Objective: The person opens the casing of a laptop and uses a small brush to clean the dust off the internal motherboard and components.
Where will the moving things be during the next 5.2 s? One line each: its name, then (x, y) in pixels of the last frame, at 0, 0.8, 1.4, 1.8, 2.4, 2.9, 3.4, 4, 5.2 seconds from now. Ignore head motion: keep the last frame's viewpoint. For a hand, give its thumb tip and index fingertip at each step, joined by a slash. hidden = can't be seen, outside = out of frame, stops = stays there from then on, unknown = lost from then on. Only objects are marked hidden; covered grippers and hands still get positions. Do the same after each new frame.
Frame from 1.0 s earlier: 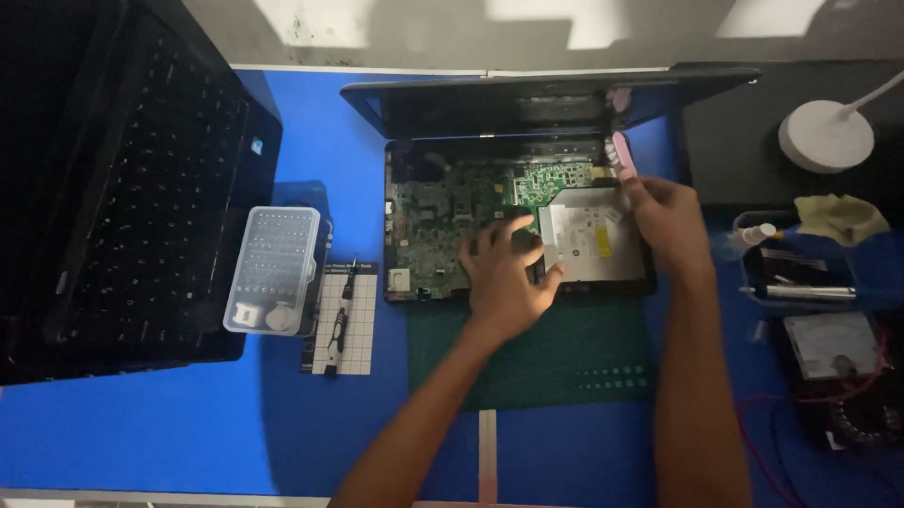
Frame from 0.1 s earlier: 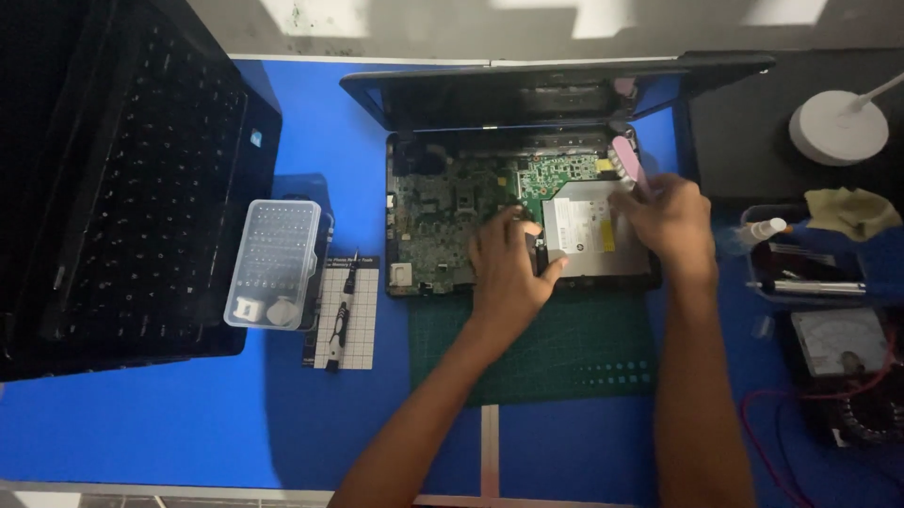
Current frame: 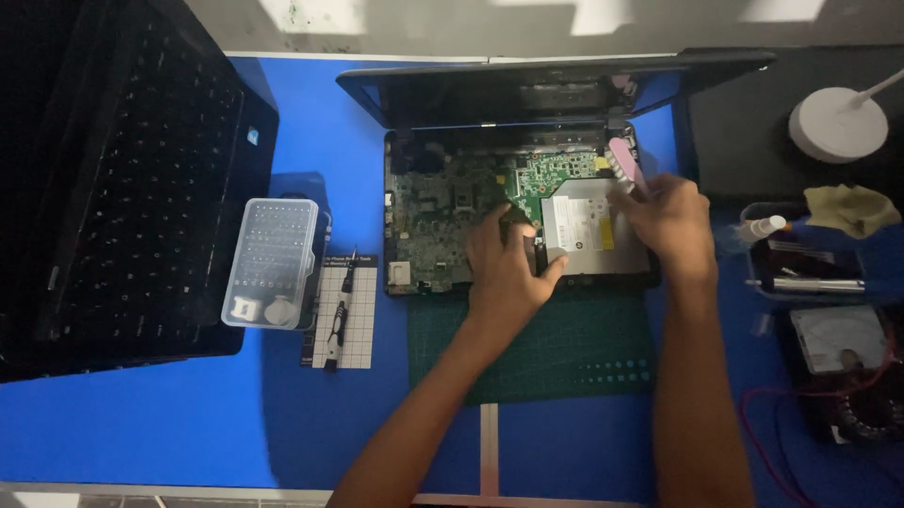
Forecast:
small pink brush: (627, 167) (607, 164) (605, 165) (613, 163) (611, 163) (618, 161) (607, 163) (613, 162) (673, 154)
left hand: (560, 262)/(529, 231) (561, 284)/(539, 243) (560, 281)/(540, 236) (559, 280)/(539, 242) (556, 283)/(539, 247) (558, 285)/(540, 243) (556, 284)/(538, 243) (557, 282)/(538, 244) (570, 270)/(535, 239)
right hand: (610, 197)/(640, 193) (607, 182)/(612, 168) (609, 180)/(614, 169) (615, 181)/(622, 168) (618, 178)/(620, 169) (623, 176)/(625, 165) (613, 183)/(616, 163) (616, 182)/(619, 167) (653, 169)/(655, 177)

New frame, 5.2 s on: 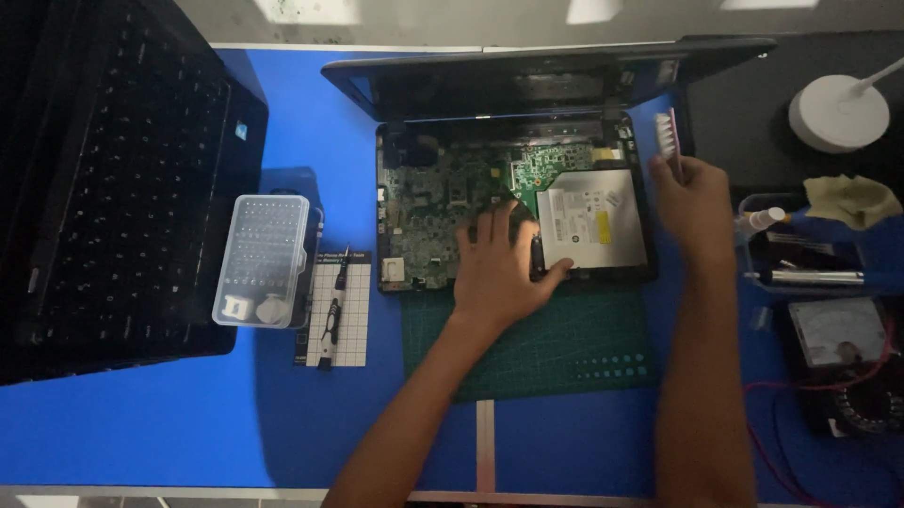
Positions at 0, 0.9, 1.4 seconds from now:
small pink brush: (671, 145) (655, 157) (647, 161)
left hand: (566, 265)/(531, 233) (573, 270)/(548, 219) (564, 263)/(530, 234)
right hand: (651, 161)/(652, 168) (654, 162)/(650, 196) (639, 192)/(638, 208)

